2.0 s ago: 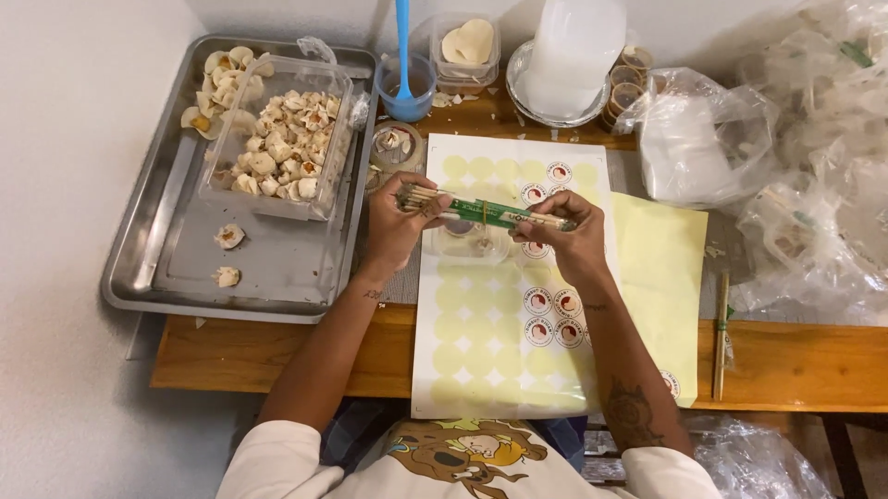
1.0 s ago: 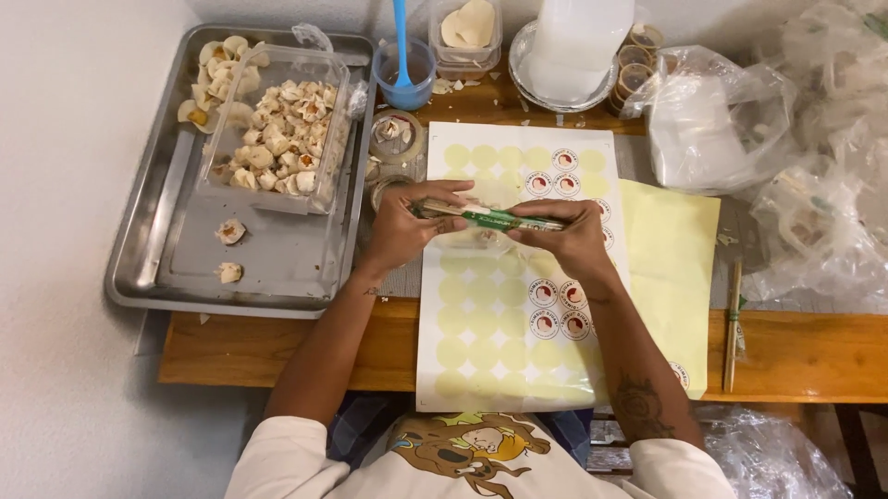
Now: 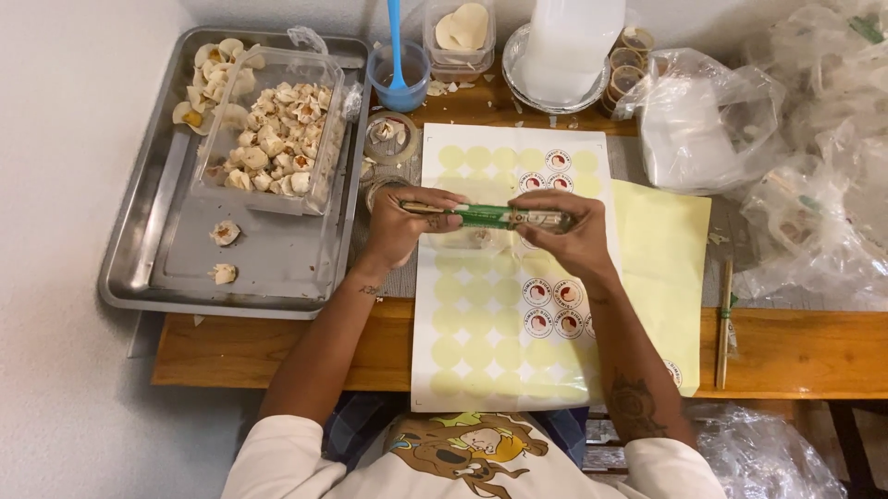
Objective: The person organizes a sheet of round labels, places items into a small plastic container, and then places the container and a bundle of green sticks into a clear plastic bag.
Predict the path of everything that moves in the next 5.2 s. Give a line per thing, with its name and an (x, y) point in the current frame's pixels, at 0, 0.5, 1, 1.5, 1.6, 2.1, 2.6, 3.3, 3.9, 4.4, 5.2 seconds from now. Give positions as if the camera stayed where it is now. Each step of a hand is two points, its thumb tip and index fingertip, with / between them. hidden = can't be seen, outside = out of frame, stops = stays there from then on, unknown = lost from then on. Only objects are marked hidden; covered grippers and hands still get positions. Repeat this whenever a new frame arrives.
bundle of green-wrapped chopsticks: (484, 216) (485, 215) (484, 210) (480, 202) (481, 199) (474, 194) (480, 174) (515, 214) (475, 188) (417, 171) (417, 167)
single green-wrapped chopstick pair: hidden hidden hidden hidden hidden hidden hidden hidden (548, 188) (511, 154) (482, 179)
left hand: (463, 220)/(456, 203) (462, 215)/(458, 201) (456, 208)/(457, 196) (450, 201)/(448, 186) (450, 198)/(447, 186) (448, 197)/(441, 184) (446, 187)/(443, 180) (506, 245)/(500, 191) (485, 215)/(481, 208) (431, 187)/(434, 189) (430, 184)/(431, 185)
right hand: (514, 233)/(517, 202) (504, 230)/(513, 203) (519, 228)/(526, 202) (533, 219)/(538, 194) (543, 208)/(551, 186) (544, 208)/(549, 179) (539, 192)/(557, 165) (496, 214)/(495, 216) (565, 171)/(554, 159) (515, 161)/(517, 151) (495, 138)/(497, 130)

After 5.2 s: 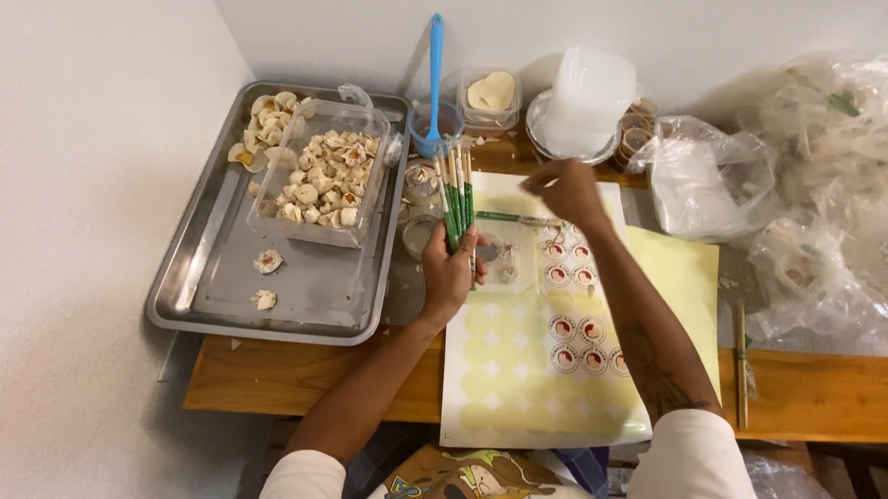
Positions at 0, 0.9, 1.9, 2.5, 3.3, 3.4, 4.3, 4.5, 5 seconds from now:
bundle of green-wrapped chopsticks: (459, 212) (497, 229) (521, 241) (529, 285) (491, 235) (496, 230) (519, 269) (482, 244) (475, 230)
thin rubber band: hidden (556, 241) (602, 224) (576, 216) (543, 206) hidden hidden hidden hidden
left hand: (471, 227)/(471, 228) (530, 257)/(515, 241) (513, 257)/(517, 265) (517, 300)/(514, 293) (495, 240)/(504, 247) (502, 241)/(503, 252) (493, 251)/(493, 294) (449, 223)/(476, 273) (486, 224)/(505, 238)
right hand: (523, 190)/(525, 183) (552, 243)/(559, 227) (581, 254)/(594, 208) (540, 302)/(537, 261) (597, 249)/(616, 187) (629, 253)/(588, 192) (564, 249)/(579, 248) (616, 234)/(628, 221) (509, 285)/(510, 241)

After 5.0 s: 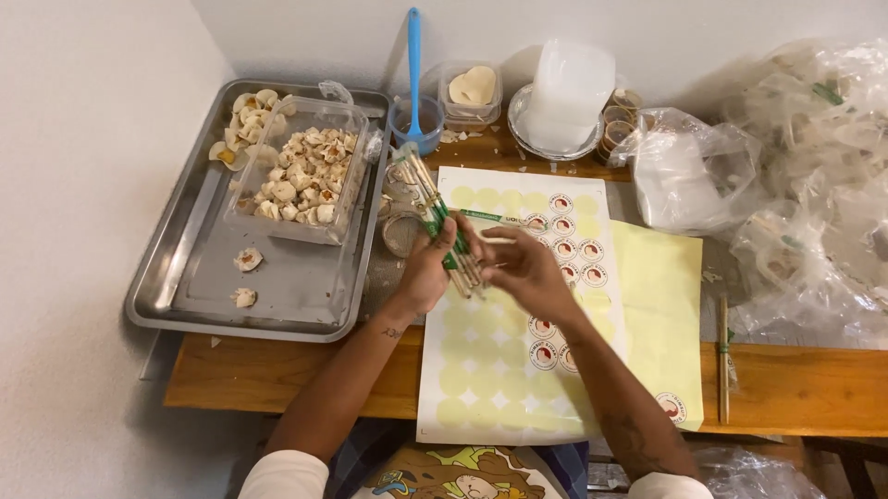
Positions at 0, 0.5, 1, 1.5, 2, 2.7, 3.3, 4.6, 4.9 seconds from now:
bundle of green-wrapped chopsticks: (441, 223) (443, 234) (462, 242) (478, 232) (535, 187) (509, 161) (494, 145) stops
small clear lidded food container: (479, 263) (479, 263) (479, 263) (479, 263) (471, 260) (454, 260) hidden (484, 256) (490, 267)
left hand: (452, 217)/(473, 230) (409, 196)/(429, 183) (458, 207)/(458, 210) (484, 233)/(495, 241) (455, 235)/(462, 225) (458, 238)/(461, 229) (470, 255)/(473, 212) (476, 252)/(482, 221) (486, 256)/(484, 222)
right hand: (478, 278)/(480, 234) (475, 271)/(467, 258) (492, 249)/(482, 253) (508, 242)/(505, 242) (565, 200)/(562, 210) (560, 164)/(573, 165) (460, 245)/(468, 211) (559, 210)/(560, 204) (537, 254)/(534, 247)

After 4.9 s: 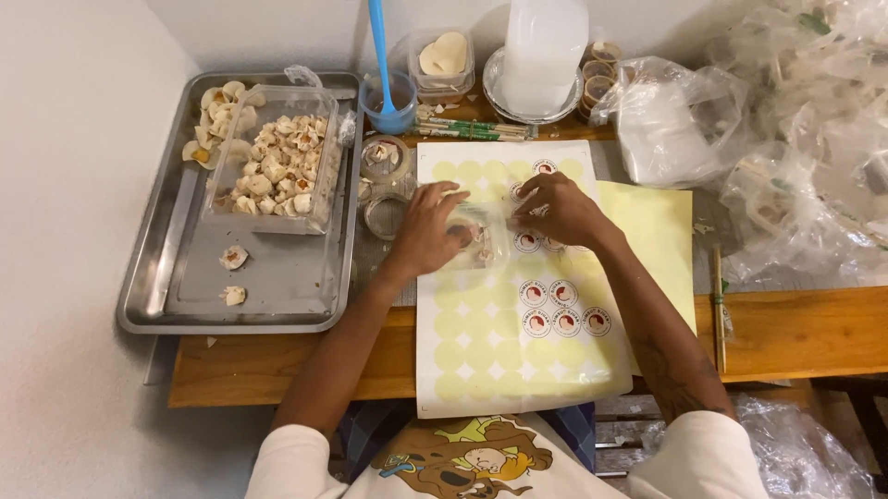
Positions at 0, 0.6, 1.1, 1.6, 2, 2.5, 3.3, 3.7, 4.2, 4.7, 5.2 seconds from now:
round red-and-white logo sticker: (545, 169) (545, 169) (545, 169) (545, 169) (545, 169) hidden hidden hidden hidden hidden (532, 123)
left hand: (471, 230)/(466, 196) (539, 166)/(517, 131) (534, 168)/(531, 136) (550, 143)/(555, 120) (542, 141)/(551, 119) (542, 141)/(554, 113) (535, 162)/(547, 127) (540, 167)/(545, 125) (538, 166)/(541, 124) (526, 156)/(529, 104) (525, 100)/(526, 95)
right hand: (522, 224)/(519, 216) (540, 193)/(546, 170) (550, 181)/(561, 120) (557, 138)/(559, 118) (558, 163)/(563, 150) (536, 158)/(552, 165) (536, 167)/(543, 163) (538, 166)/(549, 166) (534, 172)/(539, 168) (569, 155)/(568, 155) (517, 111)/(516, 105)

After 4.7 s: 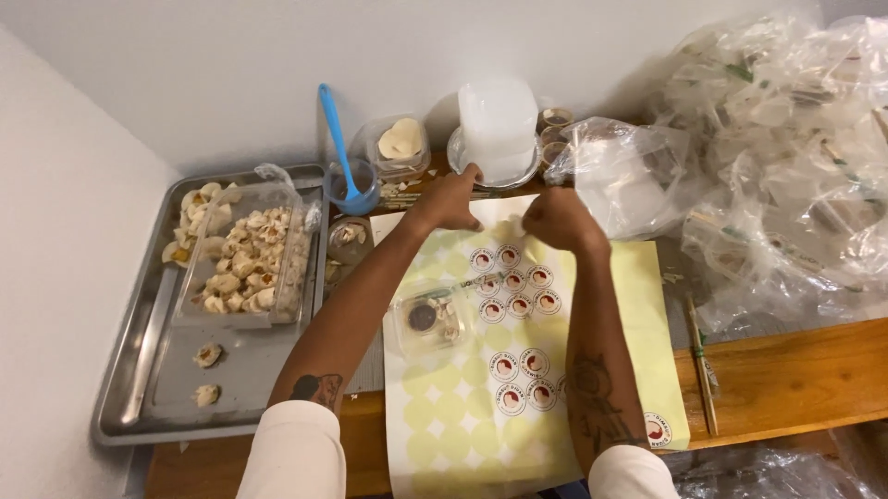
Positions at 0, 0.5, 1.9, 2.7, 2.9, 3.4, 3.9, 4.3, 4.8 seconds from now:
round red-and-white logo sticker: hidden (474, 209) (413, 316) (420, 329) stops
left hand: (483, 230)/(481, 181) (450, 199)/(453, 192) (400, 319)/(398, 313) (412, 335)/(402, 321) (410, 336)/(401, 323) (408, 337)/(378, 336) (407, 336)/(386, 334) (425, 341)/(384, 301) (422, 339)/(397, 306)
right hand: (524, 226)/(524, 225) (455, 201)/(453, 195) (427, 314)/(427, 302) (429, 335)/(434, 310) (432, 334)/(434, 310) (430, 336)/(434, 314) (430, 336)/(435, 316) (431, 322)/(448, 290) (423, 344)/(447, 288)

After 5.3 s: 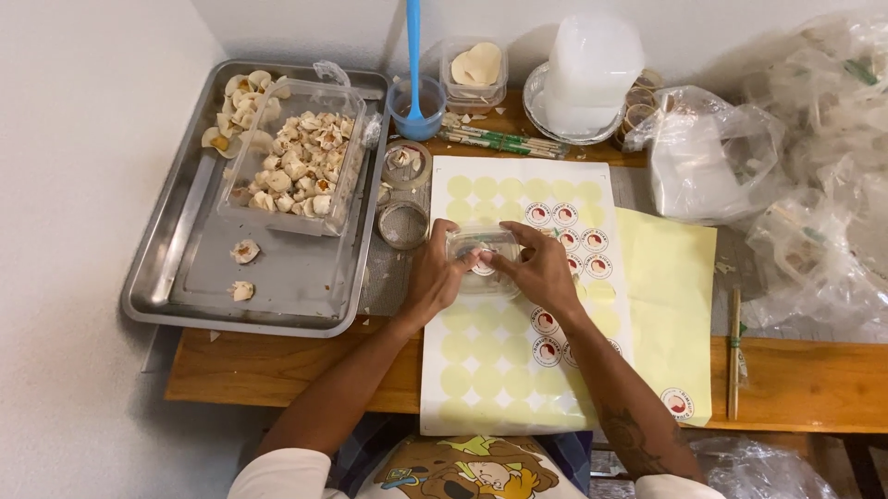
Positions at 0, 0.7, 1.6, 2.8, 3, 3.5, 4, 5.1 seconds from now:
round red-and-white logo sticker: (483, 261) (484, 261) (484, 265) (484, 261) (484, 261) (492, 258) (496, 256) (501, 253)
left hand: (481, 252)/(460, 233) (466, 235)/(462, 231) (460, 244)/(472, 223) (480, 257)/(490, 221) (479, 247)/(491, 223) (485, 249)/(498, 224) (490, 247)/(502, 222) (491, 245)/(506, 220)
right hand: (487, 261)/(503, 228) (503, 234)/(502, 224) (483, 260)/(497, 231) (483, 248)/(497, 212) (488, 247)/(494, 212) (598, 171)/(590, 157) (661, 167)/(696, 152) (721, 151)/(710, 141)

